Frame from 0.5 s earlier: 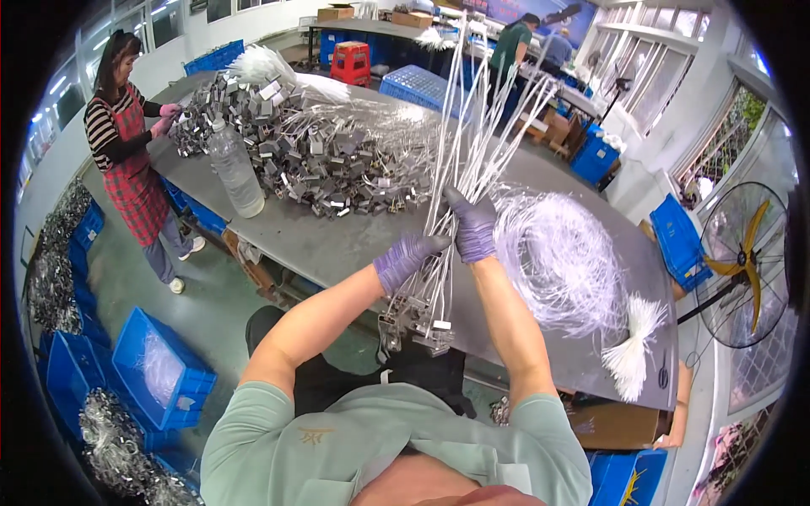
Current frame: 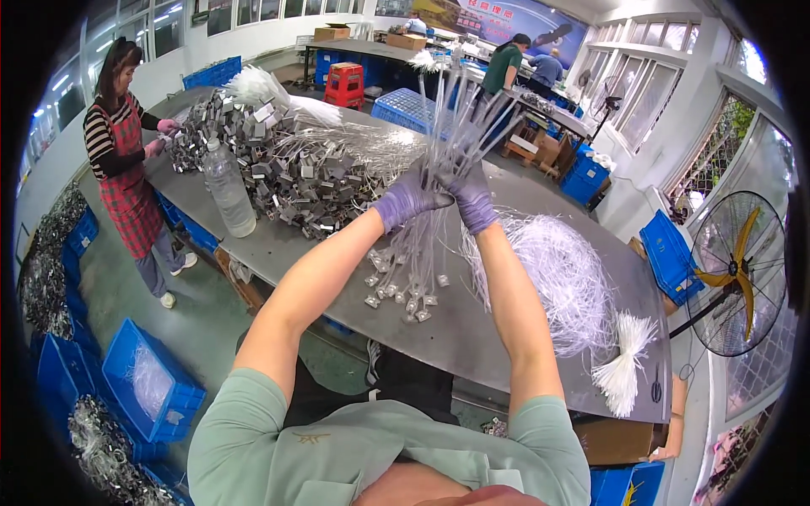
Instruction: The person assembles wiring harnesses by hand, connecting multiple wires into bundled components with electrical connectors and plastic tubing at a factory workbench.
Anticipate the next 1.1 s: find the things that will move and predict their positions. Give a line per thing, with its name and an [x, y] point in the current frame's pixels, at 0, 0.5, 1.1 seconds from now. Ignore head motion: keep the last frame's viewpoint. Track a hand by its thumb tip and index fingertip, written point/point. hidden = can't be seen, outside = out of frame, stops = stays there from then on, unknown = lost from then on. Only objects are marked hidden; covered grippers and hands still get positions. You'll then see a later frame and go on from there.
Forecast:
left hand: [453, 196]/[446, 163] [452, 193]/[443, 171] [473, 156]/[460, 146]
right hand: [436, 172]/[448, 147] [431, 168]/[436, 156] [442, 117]/[461, 100]

